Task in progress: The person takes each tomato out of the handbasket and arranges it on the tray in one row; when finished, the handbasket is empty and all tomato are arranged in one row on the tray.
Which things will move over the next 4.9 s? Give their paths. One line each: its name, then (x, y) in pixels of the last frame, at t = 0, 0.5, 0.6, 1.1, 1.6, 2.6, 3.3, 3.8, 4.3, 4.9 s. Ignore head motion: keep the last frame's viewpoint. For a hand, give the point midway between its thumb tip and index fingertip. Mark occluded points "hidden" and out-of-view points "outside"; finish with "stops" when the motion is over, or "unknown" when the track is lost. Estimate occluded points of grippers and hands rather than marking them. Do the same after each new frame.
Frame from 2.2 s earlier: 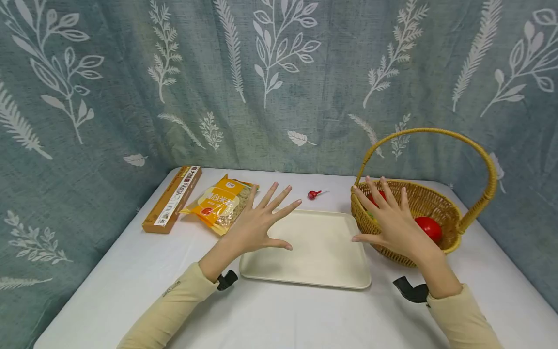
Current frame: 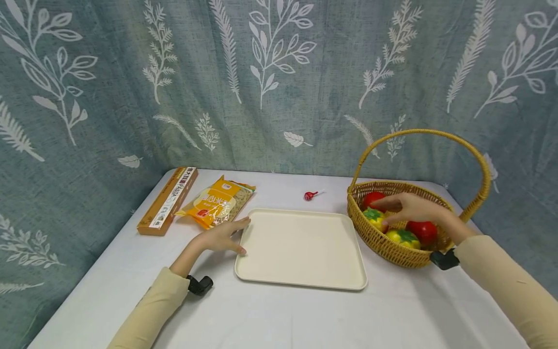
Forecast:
yellow-red tomato with green stem: (374, 219) (374, 219) (374, 219) (374, 218) (376, 216) (386, 196) (344, 188) (321, 195) (297, 204) (270, 223)
right hand: (379, 212) (379, 215) (379, 214) (379, 215) (382, 212) (396, 194) (354, 187) (332, 193) (307, 203) (279, 218)

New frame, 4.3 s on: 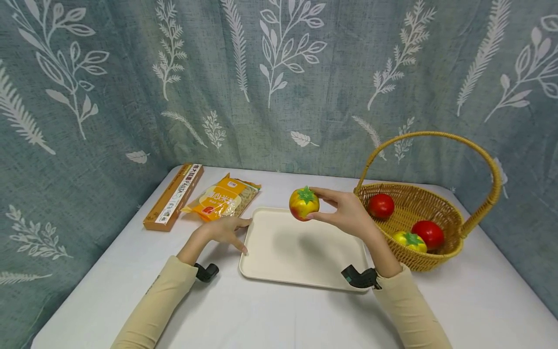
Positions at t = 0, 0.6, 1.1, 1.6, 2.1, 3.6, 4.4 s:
yellow-red tomato with green stem: (304, 204) (276, 222) (268, 231) stops
right hand: (314, 203) (285, 218) (277, 225) (274, 225) (273, 227) (279, 223) (296, 210)

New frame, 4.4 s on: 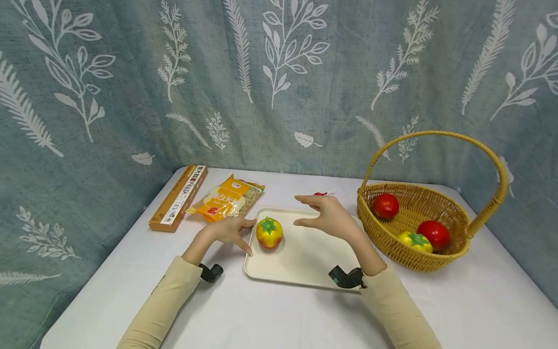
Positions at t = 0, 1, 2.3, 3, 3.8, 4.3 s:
yellow-red tomato with green stem: (415, 243) (415, 243) (415, 243) (412, 240) (412, 231) (414, 217)
right hand: (300, 210) (369, 203) (420, 232) (414, 236) (416, 224) (416, 211)

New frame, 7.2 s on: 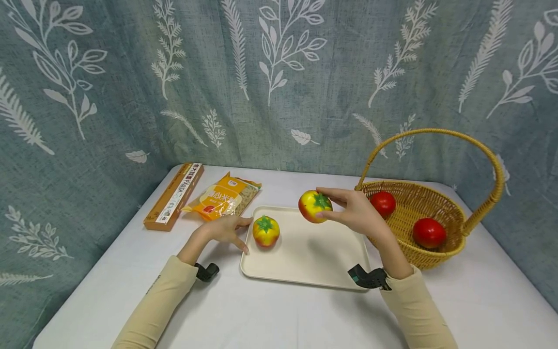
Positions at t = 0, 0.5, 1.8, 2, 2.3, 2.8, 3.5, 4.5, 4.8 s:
yellow-red tomato with green stem: (315, 207) (305, 218) (296, 232) stops
right hand: (322, 202) (310, 214) (301, 226) (300, 226) (300, 225) (308, 217) (342, 194) (386, 185) (392, 186)

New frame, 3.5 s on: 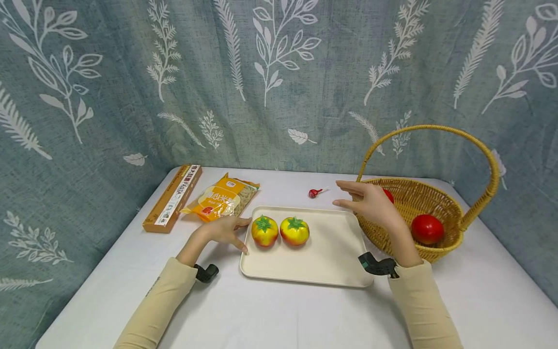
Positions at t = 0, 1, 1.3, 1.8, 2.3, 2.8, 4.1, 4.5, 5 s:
yellow-red tomato with green stem: (385, 198) (385, 198) (385, 198) (385, 198) (385, 198) (380, 201) (386, 199) (392, 192) (395, 185)
right hand: (339, 192) (383, 182) (389, 183) (384, 187) (379, 186) (375, 188) (387, 193) (395, 186) (402, 180)

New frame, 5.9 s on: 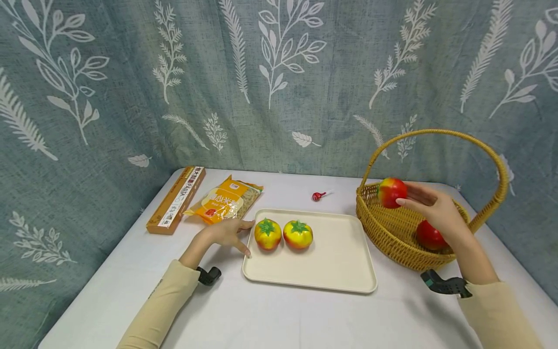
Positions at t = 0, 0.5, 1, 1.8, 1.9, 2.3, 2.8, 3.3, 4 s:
yellow-red tomato with green stem: (392, 193) (374, 203) (356, 214) (332, 234) (331, 235) (332, 238) (338, 242) (342, 244) (349, 247)
right hand: (404, 190) (386, 202) (368, 210) (344, 230) (343, 232) (343, 234) (348, 240) (354, 243) (360, 246)

